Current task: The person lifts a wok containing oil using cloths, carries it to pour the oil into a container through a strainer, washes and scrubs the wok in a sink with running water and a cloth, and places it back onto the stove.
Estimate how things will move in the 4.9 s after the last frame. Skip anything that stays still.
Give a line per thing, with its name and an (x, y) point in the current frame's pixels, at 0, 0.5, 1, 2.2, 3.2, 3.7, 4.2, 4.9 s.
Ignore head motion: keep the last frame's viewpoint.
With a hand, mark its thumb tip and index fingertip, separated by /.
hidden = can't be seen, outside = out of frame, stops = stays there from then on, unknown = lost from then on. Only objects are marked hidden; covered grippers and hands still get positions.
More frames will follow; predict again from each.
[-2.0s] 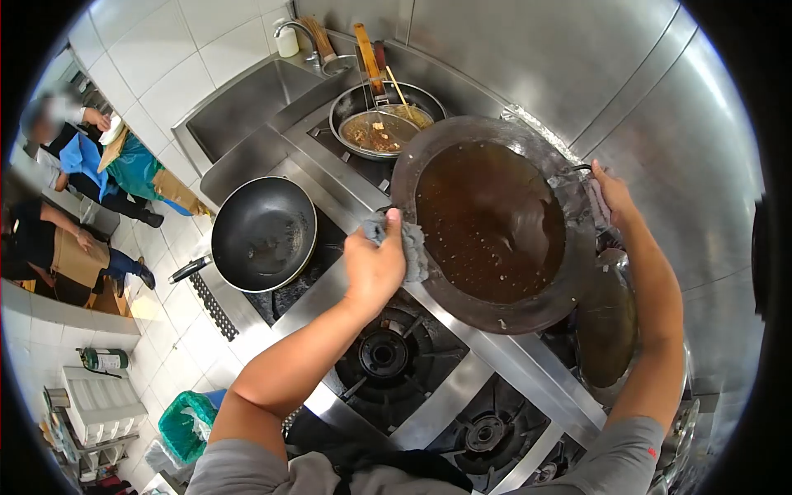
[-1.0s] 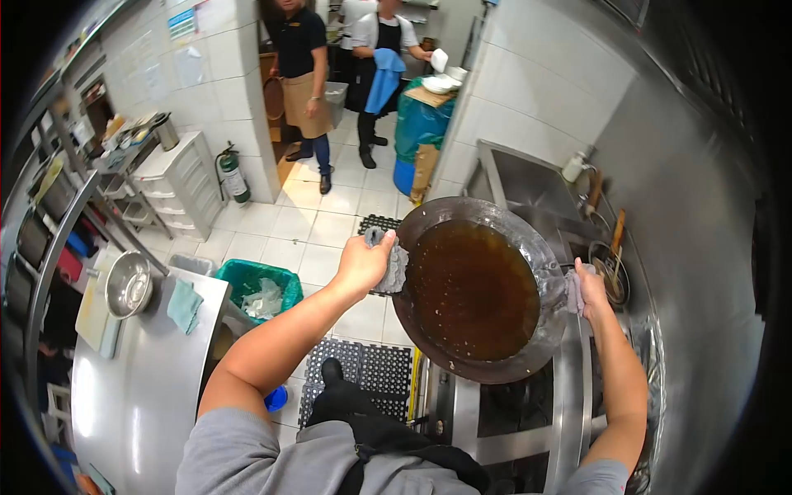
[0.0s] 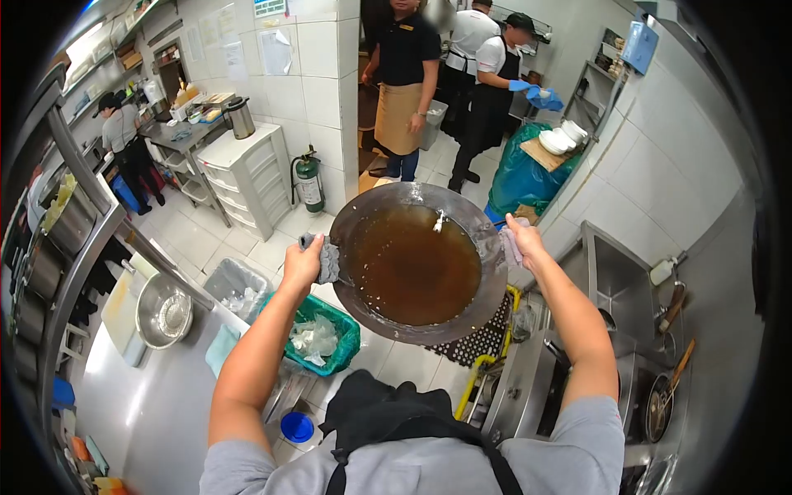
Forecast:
large dark two-handled wok: (418, 262) (407, 217) (396, 186) (317, 151) (231, 147) (185, 163) (154, 172) (115, 208)
blue-gray cloth: (327, 261) (328, 220) (326, 200) (267, 178) (197, 178) (156, 193) (135, 209) (107, 239)
pale lilac cloth: (511, 244) (490, 203) (462, 168) (365, 122) (265, 114) (217, 129) (171, 143) (122, 180)
left hand: (321, 231)/(326, 244) (323, 195)/(327, 207) (320, 180)/(325, 189) (256, 165)/(261, 174) (187, 171)/(192, 175) (147, 187)/(152, 192) (125, 206)/(130, 208) (98, 242)/(103, 244)
right hand: (508, 213)/(505, 225) (484, 173)/(485, 186) (454, 147)/(458, 160) (354, 109)/(356, 117) (254, 106)/(257, 111) (207, 122)/(210, 128) (162, 139)/(166, 142) (113, 180)/(116, 183)

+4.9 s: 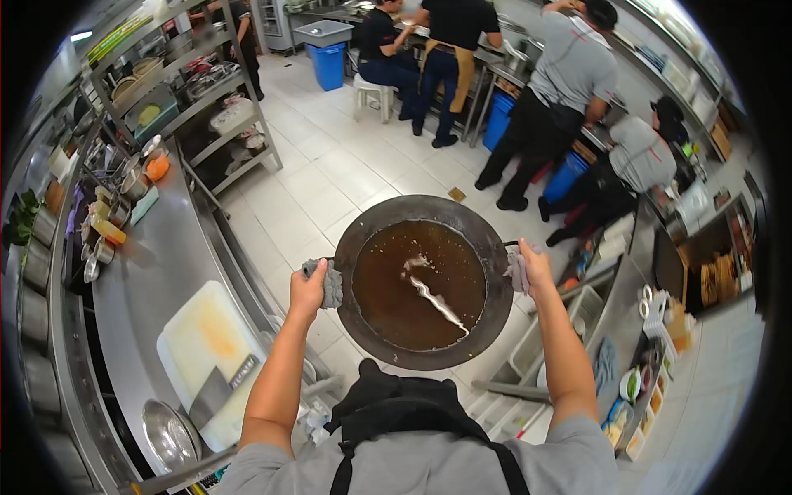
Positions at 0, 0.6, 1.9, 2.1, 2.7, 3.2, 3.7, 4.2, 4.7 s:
large dark two-handled wok: (423, 282) (363, 166) (304, 70) (300, 65) (294, 52) (281, 45) (263, 40) (246, 39) (231, 39)
blue-gray cloth: (330, 286) (290, 196) (267, 88) (265, 85) (262, 71) (254, 58) (240, 52) (227, 49) (213, 49)
pale lilac cloth: (519, 270) (427, 141) (341, 54) (336, 48) (322, 38) (306, 32) (285, 29) (265, 27) (248, 29)
left hand: (323, 257)/(328, 267) (280, 175)/(285, 183) (260, 80)/(262, 86) (258, 78)/(260, 82) (257, 63)/(253, 71) (249, 53)/(248, 57) (235, 48)/(236, 50) (222, 47)/(224, 49) (209, 47)/(210, 49)
right hand: (521, 236)/(516, 246) (422, 119)/(421, 129) (334, 45)/(336, 50) (330, 40)/(331, 45) (316, 32)/(317, 36) (301, 27)/(302, 31) (281, 24)/(282, 28) (260, 24)/(262, 27) (245, 26)/(246, 29)

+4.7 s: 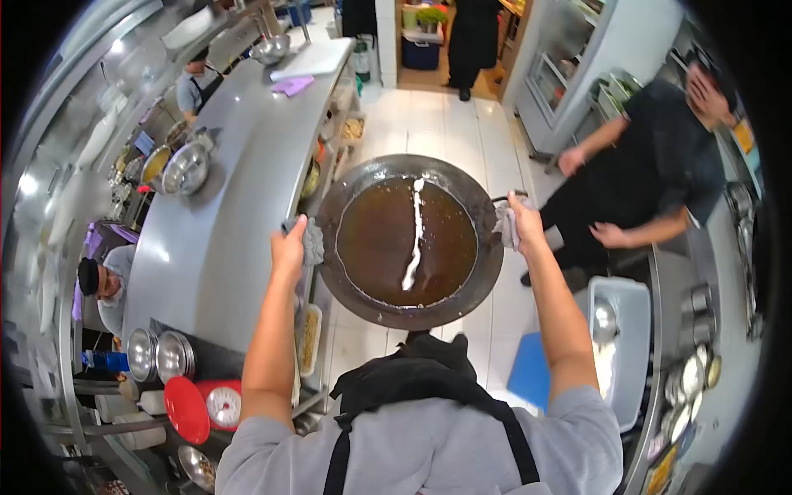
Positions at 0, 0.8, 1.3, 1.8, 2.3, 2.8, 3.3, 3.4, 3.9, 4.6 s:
large dark two-handled wok: (410, 241) (401, 89) (393, 48) (374, 28) (356, 17) (341, 23) (332, 22) (329, 21) (315, 21) (294, 20)
blue-gray cloth: (313, 244) (342, 95) (348, 62) (341, 38) (337, 25) (330, 26) (321, 26) (320, 25) (303, 27) (279, 27)
pale lilac cloth: (507, 226) (464, 82) (434, 38) (409, 20) (376, 7) (359, 10) (338, 11) (336, 11) (327, 11) (307, 9)
left hand: (301, 222)/(306, 228) (336, 80)/(339, 87) (340, 51)/(340, 55) (333, 31)/(335, 36) (327, 20)/(327, 30) (323, 23)/(324, 30) (315, 22)/(317, 29) (313, 21)/(315, 28) (296, 25)/(297, 29) (274, 26)/(275, 29)
right hand: (510, 197)/(504, 210) (461, 63)/(459, 72) (429, 27)/(429, 33) (402, 11)/(403, 15) (362, 3)/(362, 6) (346, 6)/(347, 10) (329, 8)/(330, 12) (328, 8)/(328, 12) (319, 8)/(321, 11) (301, 7)/(302, 9)

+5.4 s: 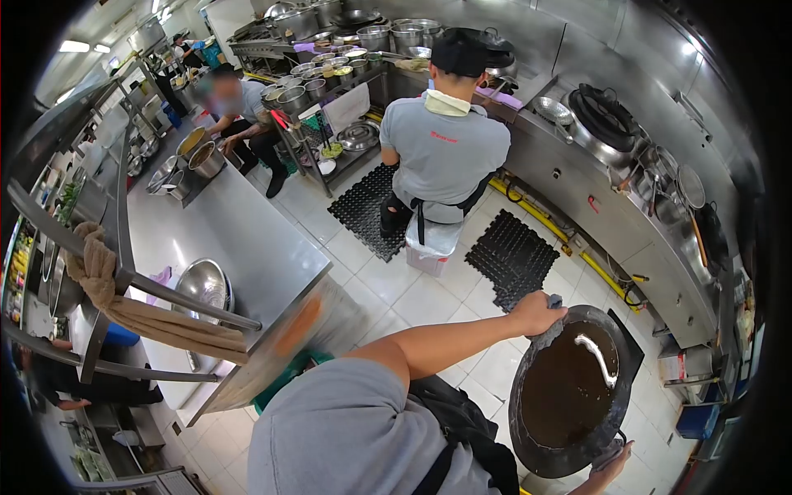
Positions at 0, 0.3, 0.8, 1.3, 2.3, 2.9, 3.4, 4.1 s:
large dark two-handled wok: (570, 391) (590, 375) (623, 369) (646, 360) (692, 338) (706, 337) (718, 321) (722, 295)
blue-gray cloth: (552, 324) (572, 313) (601, 308) (627, 304) (681, 290) (701, 293) (713, 281) (719, 268)
pale lilac cloth: (608, 455) (626, 439) (655, 421) (671, 409) (705, 386) (716, 389) (730, 366) (740, 323)
left hand: (561, 307)/(548, 309) (582, 295)/(569, 298) (616, 294)/(603, 298) (640, 283)/(632, 291) (688, 274)/(683, 281) (707, 281)/(702, 285) (718, 270)/(713, 275) (722, 253)/(715, 258)
right hand: (634, 437)/(623, 437) (650, 420)/(639, 421) (674, 404)/(668, 403) (689, 392)/(681, 395) (718, 373)/(712, 375) (728, 375)/(722, 377) (739, 353)/(733, 354) (746, 309)/(739, 314)

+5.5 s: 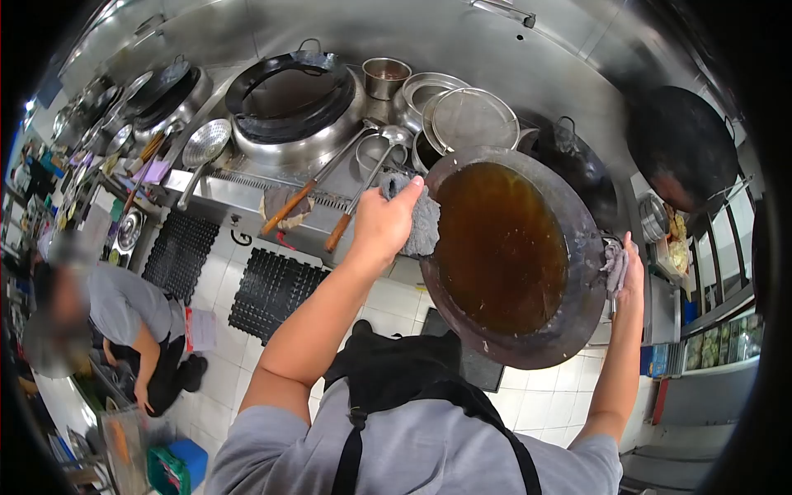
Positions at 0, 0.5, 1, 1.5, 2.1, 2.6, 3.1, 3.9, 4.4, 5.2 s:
large dark two-handled wok: (512, 257) (505, 205) (509, 194) (512, 195) (512, 192) (516, 192) (520, 191) (525, 189) (522, 179) (528, 170)
blue-gray cloth: (421, 223) (419, 164) (427, 158) (430, 159) (430, 159) (432, 160) (436, 159) (438, 156) (439, 142) (435, 141)
pale lilac cloth: (615, 269) (604, 220) (601, 201) (602, 199) (601, 196) (602, 194) (606, 190) (610, 185) (609, 172) (611, 162)
left hand: (417, 177)/(419, 193) (416, 127)/(419, 144) (420, 124)/(423, 141) (422, 125)/(428, 142) (422, 127)/(429, 143) (423, 128)/(431, 144) (426, 128)/(434, 146) (426, 125)/(436, 141) (426, 112)/(437, 133) (421, 108)/(437, 128)
right hand: (627, 230)/(617, 240) (612, 184)/(603, 197) (602, 168)/(596, 180) (602, 165)/(597, 178) (600, 162)/(594, 175) (602, 160)/(596, 172) (606, 157)/(600, 170) (609, 153)/(603, 166) (607, 140)/(602, 155) (607, 128)/(606, 142)

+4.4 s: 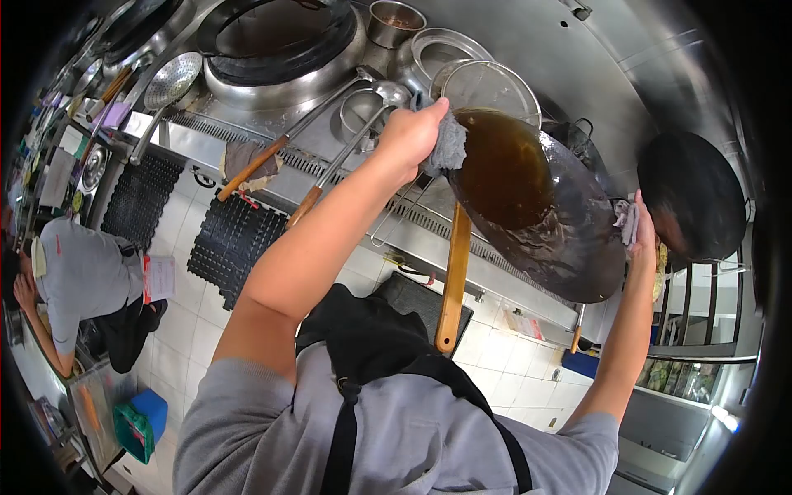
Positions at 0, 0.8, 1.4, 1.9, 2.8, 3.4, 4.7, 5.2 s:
large dark two-handled wok: (535, 205) (546, 198) (546, 200) (550, 203) (554, 198) (537, 205) (503, 467) (523, 461)
blue-gray cloth: (449, 141) (445, 139) (442, 141) (442, 145) (436, 145) (438, 125) (502, 409) (534, 416)
pale lilac cloth: (626, 220) (632, 211) (637, 211) (646, 210) (653, 199) (630, 242) outside outside
left hand: (442, 98)/(449, 125) (438, 91)/(451, 120) (436, 97)/(454, 119) (439, 103)/(453, 117) (435, 104)/(453, 119) (447, 85)/(457, 102) (523, 409)/(509, 406) (552, 414)/(542, 409)
right hand: (638, 187)/(626, 199) (643, 175)/(635, 188) (647, 172)/(639, 184) (650, 170)/(644, 185) (657, 160)/(649, 180) (650, 211)/(632, 219) outside outside/(527, 494)

